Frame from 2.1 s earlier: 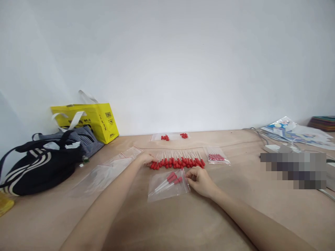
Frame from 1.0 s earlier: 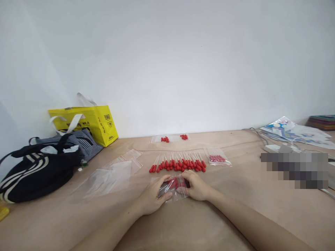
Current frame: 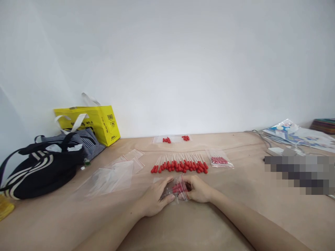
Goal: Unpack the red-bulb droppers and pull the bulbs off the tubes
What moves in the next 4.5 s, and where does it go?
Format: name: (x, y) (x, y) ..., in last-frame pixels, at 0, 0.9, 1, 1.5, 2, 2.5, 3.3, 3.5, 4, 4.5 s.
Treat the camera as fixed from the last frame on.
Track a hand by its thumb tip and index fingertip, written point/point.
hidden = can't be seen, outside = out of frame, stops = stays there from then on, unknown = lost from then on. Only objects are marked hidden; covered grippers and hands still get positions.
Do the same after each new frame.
clear zip bag: (174, 191) (178, 191) (177, 190) (172, 193) (172, 193) (172, 193) (174, 191) (172, 191) (160, 182) (129, 168)
bunch of red-bulb droppers: (183, 181) (198, 172) (200, 170) (181, 176) hidden hidden (157, 165) stops
clear zip bag: (219, 159) (219, 159) (219, 159) (219, 159) (219, 159) (219, 159) (219, 159) (219, 159) (218, 158) (223, 153)
left hand: (173, 197)/(174, 179) (172, 198)/(173, 179) (172, 198)/(173, 179) (182, 169)/(182, 179) unknown

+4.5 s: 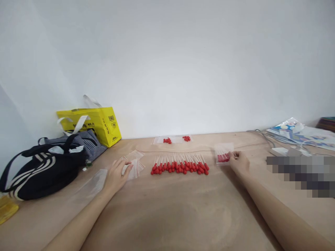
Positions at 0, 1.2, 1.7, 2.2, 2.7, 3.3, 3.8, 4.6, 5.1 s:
clear zip bag: (129, 169) (122, 177) stops
clear zip bag: (224, 154) (175, 193) (176, 196) (178, 196) (177, 197) (176, 198) stops
bunch of red-bulb droppers: (224, 158) (179, 194) (180, 195) (183, 197) (182, 198) (181, 197) stops
left hand: (133, 168)/(132, 168) (175, 205)/(177, 184) (179, 196)/(182, 183) (185, 185)/(189, 187) (184, 184)/(186, 188) (183, 182)/(187, 186) (180, 183)/(183, 189) stops
right hand: (229, 153)/(229, 155) (189, 185)/(188, 176) (188, 185)/(188, 177) (189, 188)/(188, 175) (184, 186)/(190, 191) (187, 186)/(192, 191) (188, 187)/(191, 192) (184, 185)/(188, 191) (184, 187)/(188, 192)

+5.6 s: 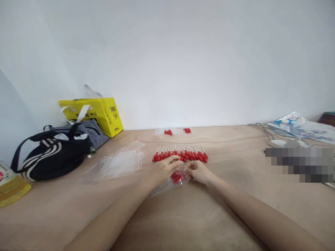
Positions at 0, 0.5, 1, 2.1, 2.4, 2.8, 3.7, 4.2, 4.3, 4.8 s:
bunch of red-bulb droppers: (175, 179) (176, 179) (177, 180) (185, 174) (194, 172) (213, 149) (206, 153) stops
left hand: (177, 169)/(181, 166) (173, 184)/(174, 168) stops
right hand: (185, 172)/(185, 172) (184, 177)/(182, 177) (182, 189)/(179, 180) (187, 181)/(187, 175) (197, 169)/(199, 168) (215, 147)/(217, 148) (205, 148)/(206, 151) (202, 156)/(202, 152) (203, 154)/(203, 151) (182, 176)/(182, 175)

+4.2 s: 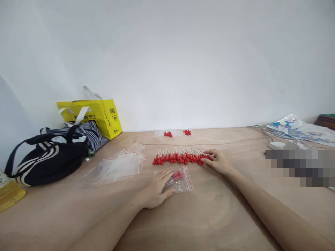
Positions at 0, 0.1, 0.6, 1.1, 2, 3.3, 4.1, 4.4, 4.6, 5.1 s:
clear zip bag: (177, 181) (177, 181) (176, 182) (176, 183) (174, 181) hidden (120, 168) (126, 166) stops
small bunch of red-bulb droppers: (175, 177) (175, 177) (175, 177) (179, 182) (192, 145) (202, 156) hidden hidden hidden hidden
left hand: (175, 190)/(176, 172) (175, 190)/(176, 172) (175, 191)/(176, 173) (175, 190)/(175, 174) (168, 186)/(170, 174) unknown
right hand: (203, 159)/(203, 154) (204, 157)/(204, 154) (184, 180)/(183, 179) (181, 188)/(182, 180) (198, 143)/(200, 141) (199, 167)/(197, 169) (195, 177)/(193, 176) (192, 183)/(184, 176) (191, 184)/(182, 169) (189, 178)/(181, 164)

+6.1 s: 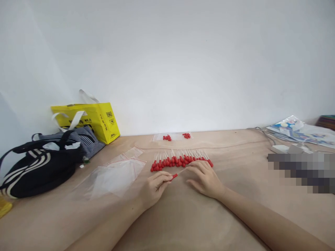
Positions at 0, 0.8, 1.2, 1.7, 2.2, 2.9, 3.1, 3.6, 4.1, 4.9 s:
red dropper bulb: (174, 176) (177, 180) (177, 180) (177, 179) (178, 181) (169, 178) (162, 170) (131, 169) (127, 171) (127, 171)
clear dropper tube: (181, 172) (182, 181) (181, 181) (182, 179) (182, 180) (187, 176) (185, 173) (188, 170) (186, 172) hidden
left hand: (168, 182)/(173, 181) (175, 181)/(179, 182) (173, 181)/(179, 181) (175, 181)/(179, 180) (173, 181)/(179, 185) (169, 177)/(172, 182) (160, 170)/(161, 169) (135, 167)/(133, 164) (169, 166)/(170, 162) (169, 180)/(171, 176)
right hand: (190, 179)/(186, 169) (185, 179)/(184, 183) (184, 180)/(185, 183) (186, 179)/(181, 182) (186, 180)/(182, 184) (190, 176)/(187, 178) (192, 175)/(186, 172) (195, 174)/(188, 171) (187, 178)/(186, 180) (186, 175)/(180, 166)

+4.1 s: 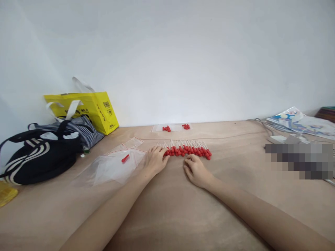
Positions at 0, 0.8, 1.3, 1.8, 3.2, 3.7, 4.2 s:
red dropper bulb: hidden (170, 162) (177, 165) (177, 168) (137, 156) stops
clear dropper tube: hidden (178, 159) (180, 164) (181, 168) (185, 159) hidden hidden
red-bulb dropper: hidden hidden hidden hidden hidden (155, 155) (172, 162)
left hand: (168, 156)/(169, 152) (168, 168)/(170, 164) (177, 167)/(180, 163) (173, 167)/(178, 168) (142, 155)/(140, 155) (153, 151)/(150, 157) (165, 164)/(165, 167)
right hand: (185, 166)/(184, 168) (185, 163)/(179, 155) (184, 164)/(179, 162) (183, 166)/(183, 169) (188, 163)/(185, 165) (187, 168)/(182, 162) (186, 168)/(182, 152)

